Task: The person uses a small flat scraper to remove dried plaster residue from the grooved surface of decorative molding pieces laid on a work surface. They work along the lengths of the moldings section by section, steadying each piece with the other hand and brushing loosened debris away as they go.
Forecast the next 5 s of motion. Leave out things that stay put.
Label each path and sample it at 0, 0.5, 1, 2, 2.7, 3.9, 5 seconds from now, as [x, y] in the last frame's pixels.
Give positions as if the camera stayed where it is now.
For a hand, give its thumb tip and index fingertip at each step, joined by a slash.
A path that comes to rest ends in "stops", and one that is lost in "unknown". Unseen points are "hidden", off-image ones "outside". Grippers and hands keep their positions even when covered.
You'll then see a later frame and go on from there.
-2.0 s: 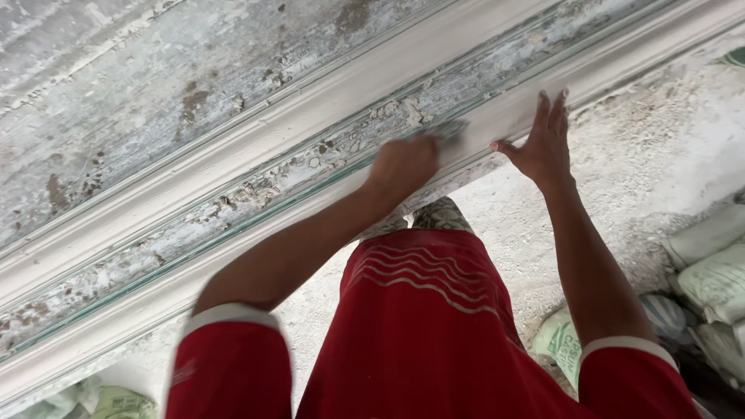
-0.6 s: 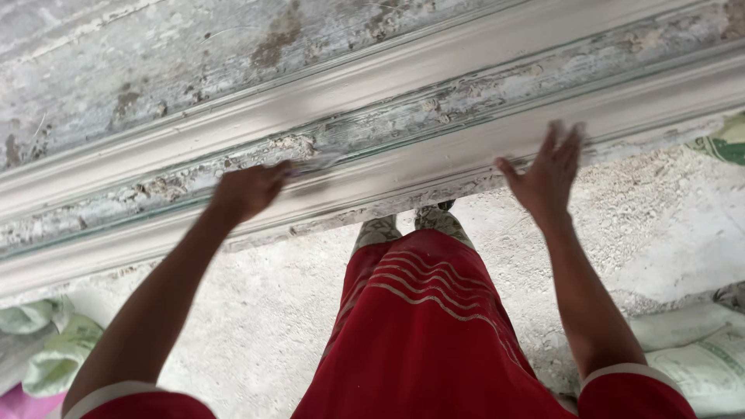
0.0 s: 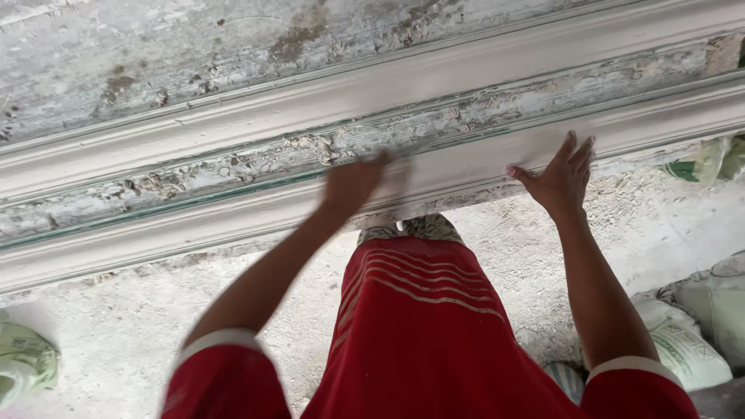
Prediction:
small metal scraper with purple patterned handle: [390, 159] [434, 146] [438, 153] [444, 153] [426, 145] [659, 89] [574, 125]
left hand: [379, 168]/[383, 145] [421, 159]/[425, 140] [401, 165]/[429, 150] [418, 166]/[442, 150] [417, 155]/[418, 138] [646, 94]/[648, 82] [539, 130]/[563, 117]
right hand: [509, 170]/[578, 131] [504, 168]/[581, 129] [500, 171]/[576, 137] [620, 143]/[693, 108] [611, 141]/[697, 107] [610, 144]/[691, 114] [717, 147]/[684, 135]

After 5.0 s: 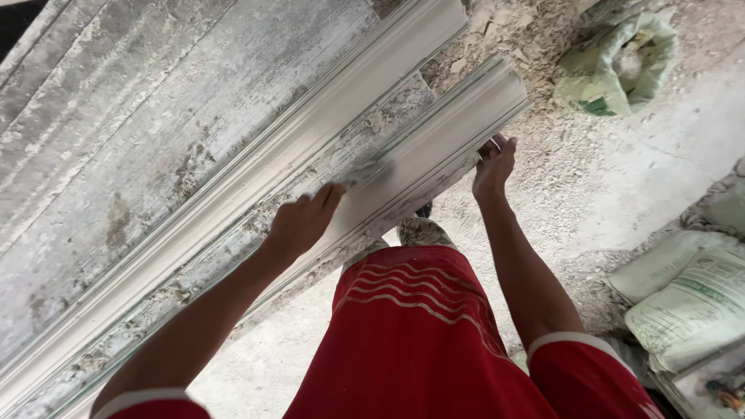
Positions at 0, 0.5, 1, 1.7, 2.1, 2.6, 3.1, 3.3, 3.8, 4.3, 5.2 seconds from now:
small metal scraper with purple patterned handle: [355, 182] [498, 71] [417, 137] [349, 174] [517, 3] [332, 22] [328, 21] [331, 18] [456, 94] [503, 47] [316, 320]
left hand: [325, 202]/[338, 182] [490, 81]/[488, 76] [406, 157]/[417, 136] [340, 192]/[341, 185] outside [311, 34]/[332, 24] [330, 27]/[336, 31] [317, 44]/[328, 3] [451, 114]/[456, 84] [494, 62]/[497, 30] [328, 327]/[321, 319]
right hand: [520, 125]/[496, 121] [528, 133]/[493, 131] [523, 130]/[489, 140] [518, 124]/[491, 115] [522, 119]/[495, 111] [521, 123]/[500, 114] [521, 130]/[504, 125] [518, 128]/[500, 121] [520, 126]/[497, 115] [524, 113]/[501, 101] [415, 229]/[425, 226]

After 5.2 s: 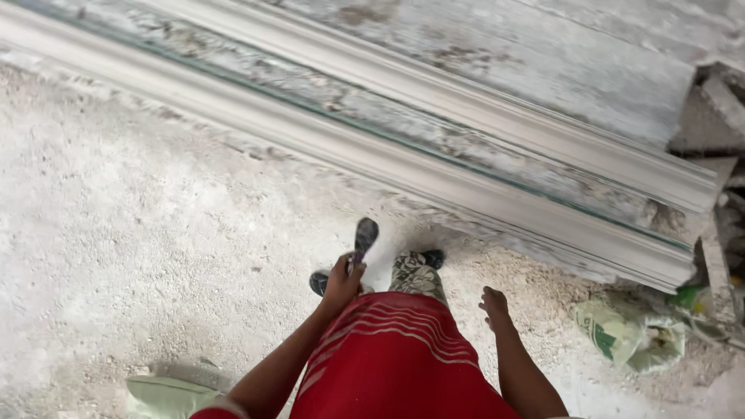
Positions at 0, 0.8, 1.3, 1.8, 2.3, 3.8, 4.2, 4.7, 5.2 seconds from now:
small metal scraper with purple patterned handle: [361, 246] [215, 215] [48, 132] outside outside outside outside outside [4, 29]
left hand: [367, 261]/[359, 249] [222, 226]/[222, 218] [49, 129]/[65, 143] outside [0, 59]/[4, 51] outside outside outside outside
right hand: [478, 278]/[477, 284] [282, 211]/[299, 218] [76, 162]/[60, 129] outside outside/[5, 44] outside outside outside/[6, 32] outside/[21, 31]

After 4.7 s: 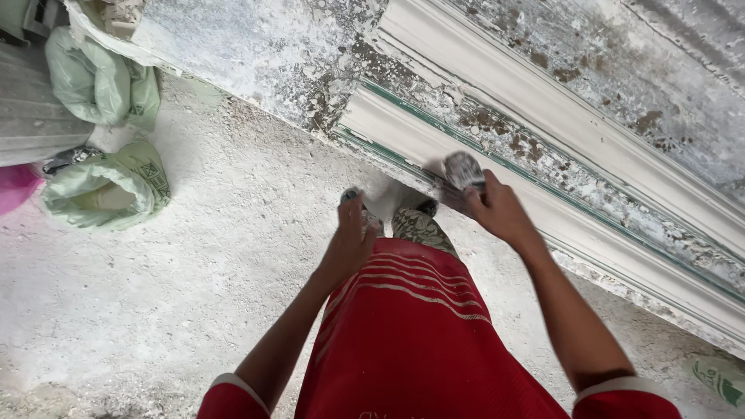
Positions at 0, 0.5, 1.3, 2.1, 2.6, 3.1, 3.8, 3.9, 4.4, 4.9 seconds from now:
small metal scraper with purple patterned handle: [468, 177] [472, 185] [377, 134] [400, 173] [415, 169] [460, 189] [533, 234] [511, 229] [364, 164] [530, 255]
left hand: [374, 223]/[361, 189] [373, 222]/[363, 192] [359, 227]/[341, 201] [385, 202]/[389, 175] [393, 171]/[413, 164] [439, 187]/[456, 184] [517, 236]/[530, 232] [494, 227]/[505, 221] [336, 171]/[353, 170] [507, 270]/[518, 261]
right hand: [467, 191]/[474, 190] [467, 191]/[487, 189] [375, 140]/[385, 131] [417, 222]/[412, 201] [482, 267]/[484, 256] [484, 234]/[513, 237] [487, 239]/[517, 244] [486, 241]/[515, 246] [487, 241]/[516, 243] [504, 272]/[531, 275]

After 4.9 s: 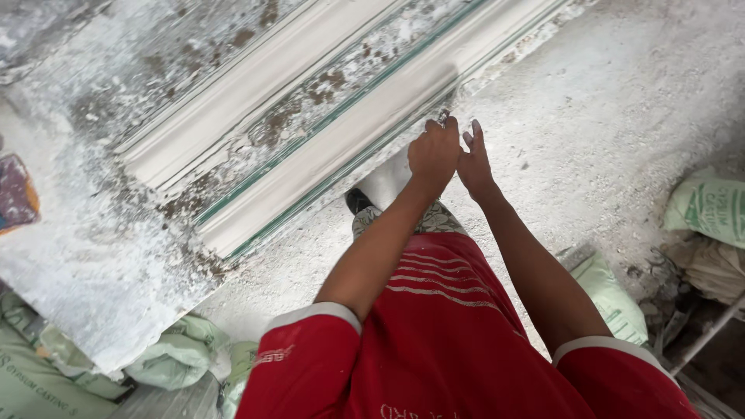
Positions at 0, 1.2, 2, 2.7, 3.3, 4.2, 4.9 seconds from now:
small metal scraper with purple patterned handle: [446, 109] [426, 99] [431, 104] [414, 109] [380, 137] [433, 92] [450, 74]
left hand: [449, 140]/[447, 123] [422, 127]/[425, 109] [423, 133]/[419, 103] [394, 137]/[398, 114] [373, 156]/[380, 131] [416, 114]/[419, 97] [434, 95]/[437, 78]
right hand: [452, 142]/[474, 111] [583, 104]/[578, 93] [540, 112]/[533, 103] [468, 94]/[495, 64] [466, 93]/[496, 62] [460, 96]/[488, 69] [454, 99]/[480, 72]

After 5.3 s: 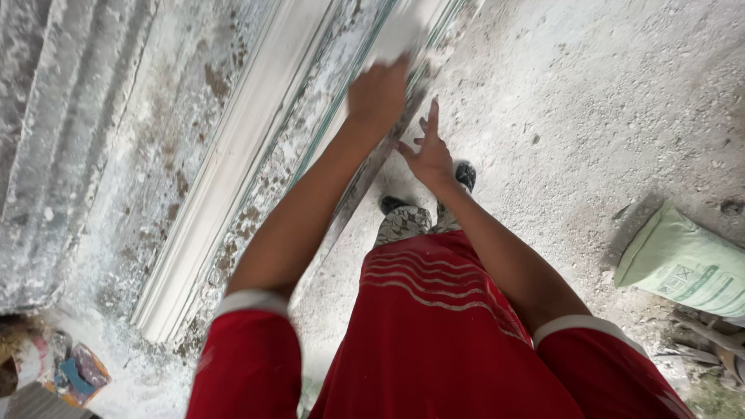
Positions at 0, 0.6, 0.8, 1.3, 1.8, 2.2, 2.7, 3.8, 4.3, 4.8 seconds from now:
small metal scraper with purple patterned handle: [411, 56] outside outside [388, 124] outside [428, 51] outside outside outside outside
left hand: [396, 86]/[401, 64] [447, 4]/[441, 2] outside [391, 151]/[392, 136] outside [429, 81]/[430, 60] outside outside outside outside
right hand: [397, 145]/[438, 100] [474, 50]/[494, 4] [502, 18]/outside [531, 13]/outside outside outside outside outside outside outside

